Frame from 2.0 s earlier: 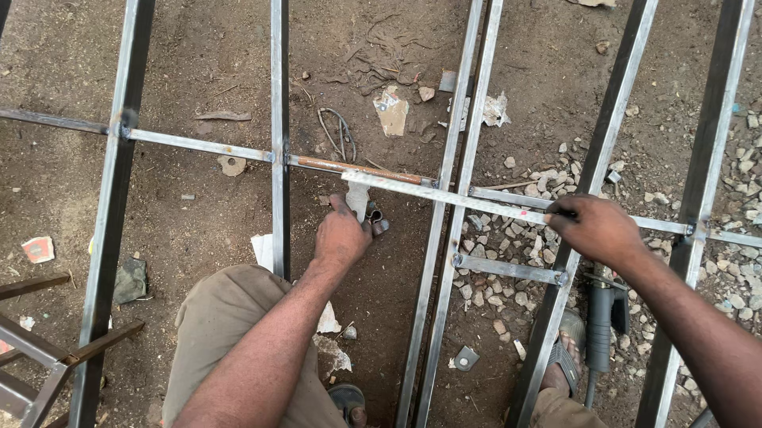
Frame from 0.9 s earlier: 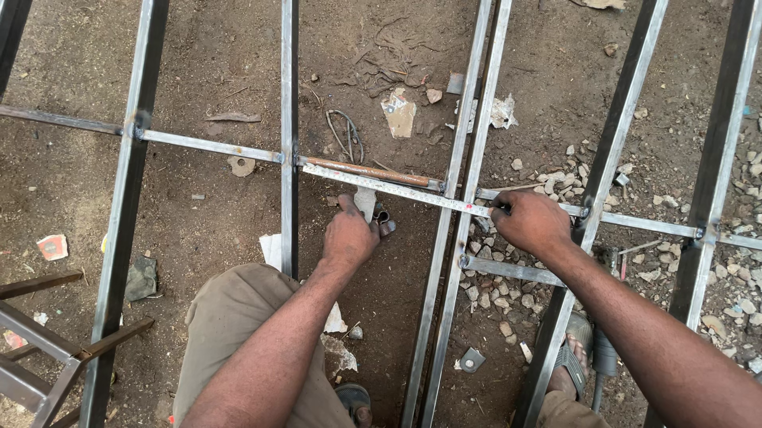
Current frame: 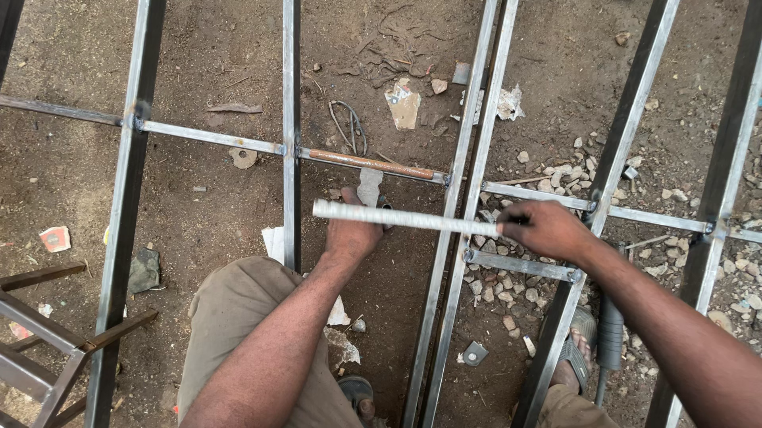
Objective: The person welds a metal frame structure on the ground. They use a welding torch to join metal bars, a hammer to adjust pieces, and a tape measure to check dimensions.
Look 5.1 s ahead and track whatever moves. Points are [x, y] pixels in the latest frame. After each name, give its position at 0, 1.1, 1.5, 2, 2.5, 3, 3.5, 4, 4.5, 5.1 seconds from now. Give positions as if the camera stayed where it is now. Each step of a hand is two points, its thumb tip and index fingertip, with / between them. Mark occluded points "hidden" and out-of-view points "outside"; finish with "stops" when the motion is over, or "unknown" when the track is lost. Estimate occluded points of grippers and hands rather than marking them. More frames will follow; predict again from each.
blue tape measure: [512, 224] [488, 340] stops
welding electrode holder with red tip: [611, 323] [611, 323] [618, 311] [619, 308] [651, 313] [605, 304] [730, 204] [561, 237] [554, 231] [556, 225]
left hand: [374, 218]/[348, 191] [371, 227]/[337, 196] [373, 227]/[339, 200] [373, 228]/[348, 206] [372, 229]/[348, 207] [371, 228]/[338, 199] [372, 226]/[346, 202] [372, 227]/[340, 201] [373, 222]/[345, 204] [374, 222]/[340, 198]
right hand: [503, 232]/[501, 228] [488, 336]/[496, 314] [608, 362]/[645, 374] [600, 345]/[634, 334] [619, 343]/[670, 339] [610, 321]/[603, 287] [699, 245]/[699, 208] [531, 257]/[571, 230] [519, 266]/[565, 230] [516, 275]/[563, 224]

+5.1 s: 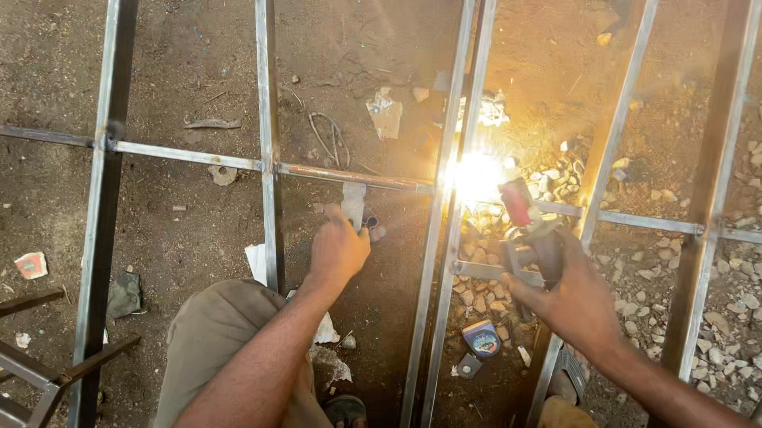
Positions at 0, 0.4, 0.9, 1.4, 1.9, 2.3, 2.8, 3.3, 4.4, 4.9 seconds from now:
welding electrode holder with red tip: [536, 241] [467, 244] [421, 235] [416, 235] [416, 231] [414, 230] [414, 232] [414, 230] [415, 227] [485, 212]
left hand: [361, 231]/[325, 207] [359, 229]/[334, 212] [359, 230]/[329, 207] [362, 229]/[330, 207] [363, 222]/[350, 224] [365, 227]/[334, 211] [365, 228]/[346, 234] [359, 232]/[335, 216] [366, 224]/[331, 207] [361, 227]/[333, 205]
right hand: [503, 281]/[548, 228] [454, 296]/[494, 214] [415, 284]/[442, 207] [414, 285]/[433, 207] [415, 282]/[434, 204] [414, 284]/[435, 205] [413, 284]/[434, 203] [417, 283]/[433, 203] [414, 281]/[433, 201] [464, 268]/[513, 195]

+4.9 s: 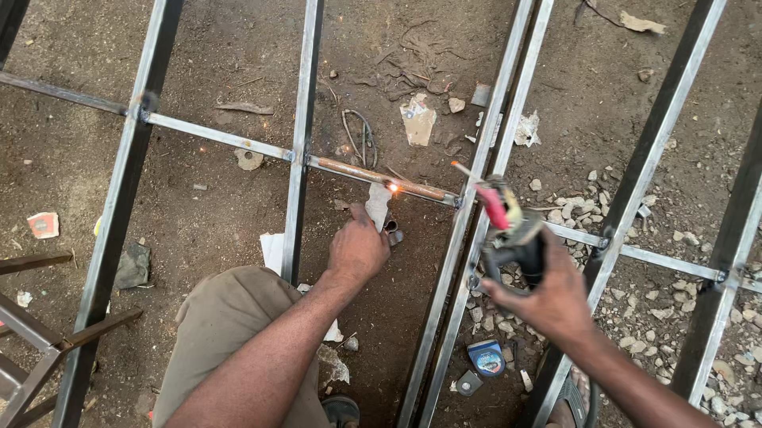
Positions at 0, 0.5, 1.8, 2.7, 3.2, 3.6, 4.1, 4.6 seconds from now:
welding electrode holder with red tip: [514, 238] [693, 367] [626, 379] [637, 384] [647, 389] stops
latch rod with slotted flat handle: [379, 197] [378, 199] [373, 199] [450, 278] [596, 362] [554, 251] [520, 238] [529, 225]
left hand: [380, 235]/[353, 210] [379, 237]/[358, 215] [374, 243]/[350, 207] [462, 329]/[435, 282] outside [273, 193]/[252, 152] [293, 224]/[256, 170] [291, 221]/[261, 171]
right hand: [482, 290]/[539, 224] [641, 399]/[698, 348] [610, 377]/[653, 353] [563, 391]/[559, 360] [606, 386]/[582, 364] [562, 281]/[559, 283] [530, 262]/[531, 266] [536, 257]/[539, 257]

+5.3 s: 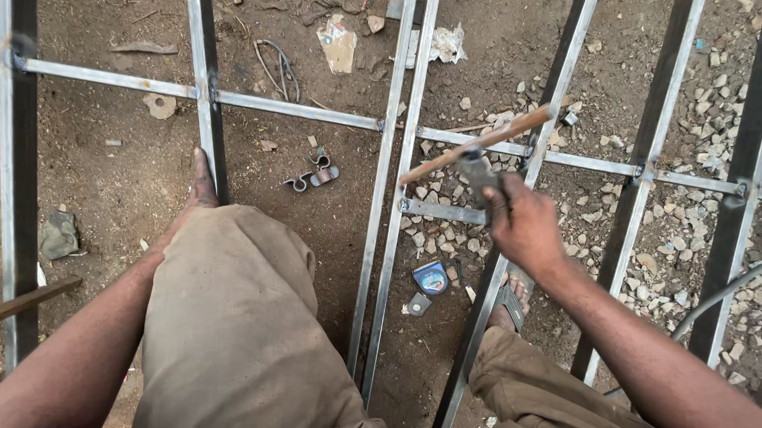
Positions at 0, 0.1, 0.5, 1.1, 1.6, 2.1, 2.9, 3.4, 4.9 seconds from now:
latch rod with slotted flat handle: [479, 166] [456, 188] [455, 191] [489, 156] [661, 177] [742, 362] [559, 264] [490, 250] [502, 209]
small metal loop bracket: [324, 176] [324, 176] [324, 176] [324, 176] [324, 176] [324, 176] [347, 204] [340, 127] [410, 162]
left hand: [213, 157]/[210, 159] [209, 154]/[212, 158] [195, 151]/[220, 159] [192, 148]/[218, 162] [263, 203]/[211, 161] [265, 228]/[238, 189] [330, 219]/[340, 181] [338, 140]/[326, 128] [404, 166]/[409, 156]
right hand: [488, 194]/[488, 192] [483, 205]/[478, 199] [481, 208]/[480, 204] [495, 182]/[498, 179] [643, 215]/[653, 212] [659, 385]/[668, 381] [572, 293]/[571, 287] [511, 265]/[504, 252] [511, 224]/[501, 219]

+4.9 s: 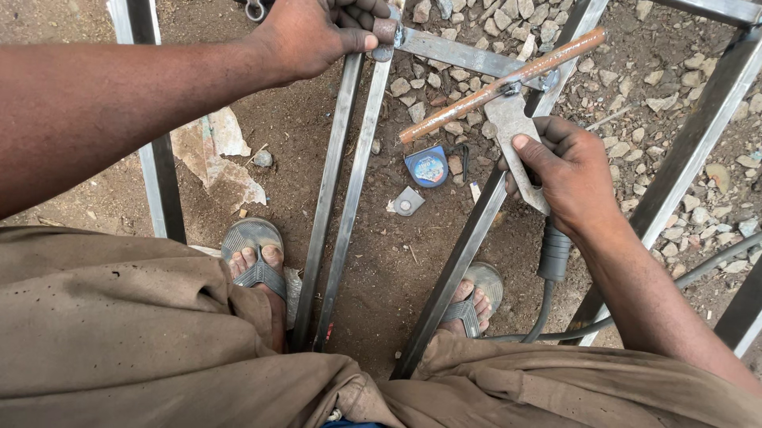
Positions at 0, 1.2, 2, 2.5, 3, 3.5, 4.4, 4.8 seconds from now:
latch rod with slotted flat handle: [511, 117] [596, 70] [584, 81] [568, 83] [559, 83] [525, 101] [486, 102] [469, 127]
small metal loop bracket: [385, 32] [419, 31] [428, 34] [427, 38] [426, 37] [427, 40] [421, 44] [421, 55]
left hand: [372, 36]/[380, 20] [406, 58]/[391, 31] [429, 52]/[433, 23] [426, 57]/[431, 22] [425, 58]/[429, 21] [422, 61]/[429, 22] [408, 64]/[417, 28] [398, 88]/[415, 45]
right hand: [519, 139]/[508, 132] [587, 108]/[580, 109] [580, 116]/[574, 119] [561, 117]/[561, 114] [555, 124]/[554, 123] [514, 141]/[518, 124] [466, 139]/[475, 118] [454, 159]/[462, 143]

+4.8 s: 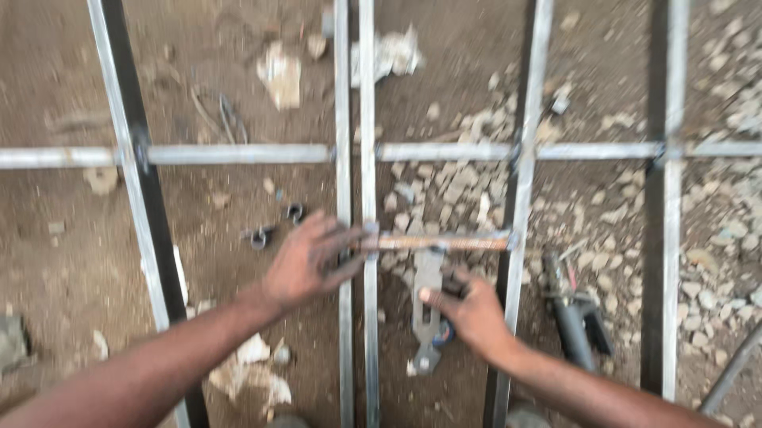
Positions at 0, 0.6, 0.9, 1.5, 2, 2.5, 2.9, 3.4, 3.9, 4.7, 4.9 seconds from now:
latch rod with slotted flat handle: [429, 266] [421, 273] [417, 271] [421, 271] [420, 271] [425, 270] [415, 270] [398, 270] [392, 270] stops
right hand: [426, 297]/[429, 280] [420, 301]/[419, 287] [415, 297]/[414, 285] [418, 298]/[416, 284] [416, 298]/[415, 280] [422, 298]/[421, 281] [415, 299]/[413, 284] [398, 299]/[398, 285] [391, 299]/[390, 286] [395, 296]/[394, 284] [397, 296]/[396, 281]

